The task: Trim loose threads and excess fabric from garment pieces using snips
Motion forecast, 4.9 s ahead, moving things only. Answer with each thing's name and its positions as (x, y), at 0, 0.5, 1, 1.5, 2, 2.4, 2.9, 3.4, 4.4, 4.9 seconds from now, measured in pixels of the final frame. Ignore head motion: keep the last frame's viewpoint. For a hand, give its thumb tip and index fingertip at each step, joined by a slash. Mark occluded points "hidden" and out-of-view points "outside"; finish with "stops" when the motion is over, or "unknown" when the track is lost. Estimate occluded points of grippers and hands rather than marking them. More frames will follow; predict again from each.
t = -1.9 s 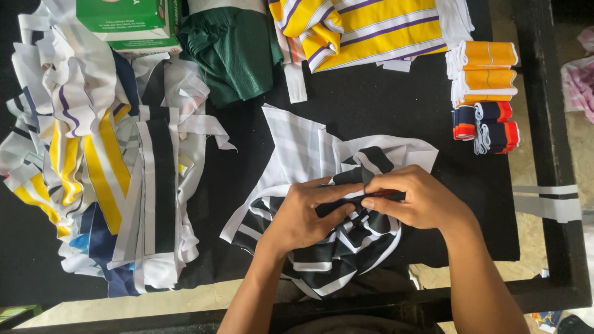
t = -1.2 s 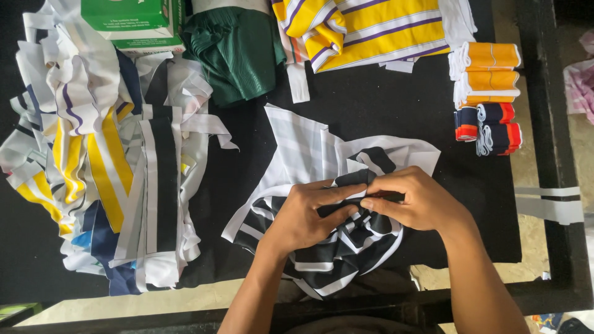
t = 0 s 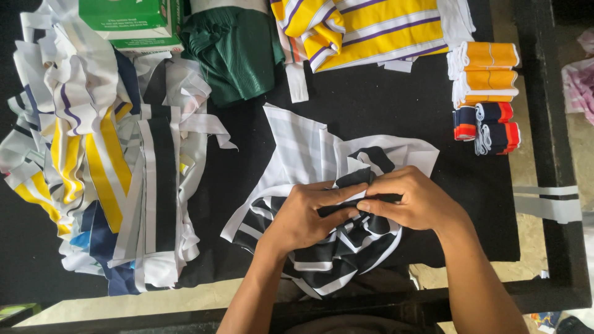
left hand: (353, 212)/(363, 188) (357, 216)/(366, 186) (357, 217)/(366, 183) (357, 216)/(367, 179) (354, 218)/(362, 183) (356, 216)/(363, 177) (358, 216)/(364, 174) (359, 217)/(365, 174) (358, 215)/(368, 174) (355, 215)/(363, 175)
right hand: (362, 202)/(358, 205) (361, 206)/(357, 207) (362, 207)/(355, 206) (362, 206)/(355, 207) (359, 208)/(350, 203) (361, 207)/(352, 202) (361, 207)/(351, 204) stops

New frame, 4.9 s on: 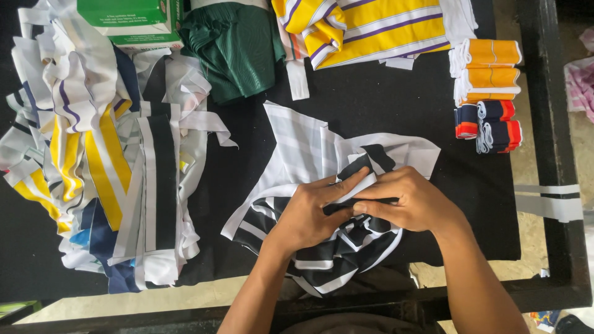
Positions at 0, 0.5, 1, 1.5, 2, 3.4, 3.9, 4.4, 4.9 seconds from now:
left hand: (355, 213)/(363, 174) (355, 211)/(363, 171) (352, 213)/(364, 174) (344, 199)/(349, 152) (342, 196)/(357, 180) (355, 205)/(362, 181) (358, 208)/(365, 181) stops
right hand: (359, 206)/(347, 202) (358, 205)/(345, 201) (358, 207)/(345, 203) (368, 196)/(350, 192) (366, 193)/(350, 189) (368, 196)/(352, 190) (369, 198)/(354, 192) (368, 198)/(353, 195) (370, 199)/(358, 199)

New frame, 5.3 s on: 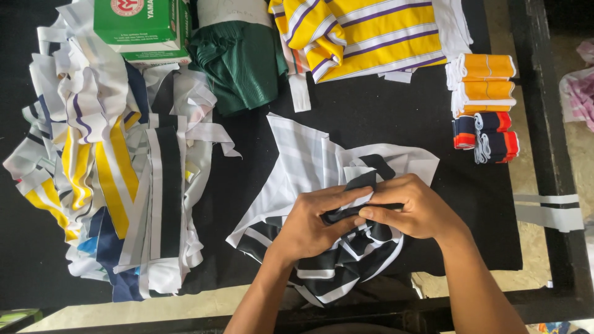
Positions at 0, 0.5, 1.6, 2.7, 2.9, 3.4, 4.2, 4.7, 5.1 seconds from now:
small thread snips: (386, 206) (386, 206) (387, 208) (387, 206) (390, 205) (392, 207) (394, 189) (396, 184) (391, 179)
left hand: (364, 220)/(371, 188) (366, 219)/(372, 185) (361, 217)/(370, 183) (360, 215)/(365, 179) (353, 215)/(361, 178) (338, 206)/(343, 185) (336, 202)/(341, 167) (354, 218)/(347, 207) (342, 203)/(351, 200)
right hand: (365, 212)/(354, 211) (364, 213)/(353, 212) (363, 215)/(354, 215) (366, 209)/(350, 207) (367, 207)/(350, 204) (368, 216)/(352, 205) (371, 197)/(369, 197) (370, 188)/(370, 182) (366, 181)/(364, 177)

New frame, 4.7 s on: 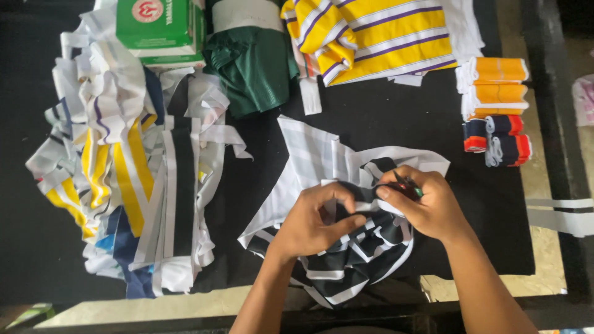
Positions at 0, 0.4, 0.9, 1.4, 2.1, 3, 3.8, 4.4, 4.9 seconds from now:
small thread snips: (407, 186) (401, 181) (389, 191) (396, 195) (399, 197) (396, 197) stops
left hand: (364, 219)/(357, 208) (352, 204)/(361, 202) (349, 195)/(355, 188) (351, 195)/(353, 179) (357, 198)/(359, 180) (358, 198)/(360, 179) (357, 199)/(361, 177) (361, 202)/(364, 181) (363, 203)/(366, 179)
right hand: (380, 190)/(380, 184) (376, 182)/(374, 178) (368, 195)/(358, 190) (377, 200)/(368, 190) (380, 199)/(368, 192) (376, 199)/(367, 187) (379, 195)/(361, 188) (375, 195)/(360, 191) (375, 197)/(359, 193)

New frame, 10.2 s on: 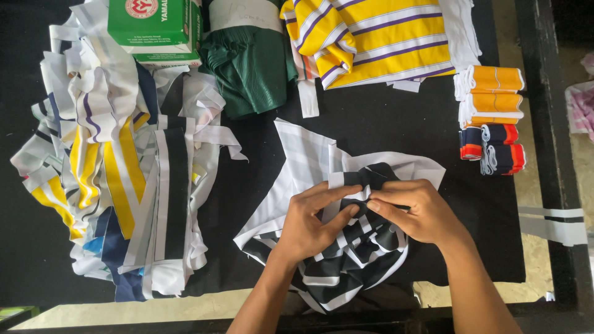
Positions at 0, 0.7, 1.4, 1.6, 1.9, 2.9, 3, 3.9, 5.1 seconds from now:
right hand: (373, 202)/(356, 197) (371, 203)/(356, 199) (370, 205)/(354, 202) (370, 205)/(355, 201) (373, 204)/(357, 199) (368, 206)/(356, 206) (370, 206)/(357, 204) (369, 206)/(359, 209) (365, 205)/(358, 210)

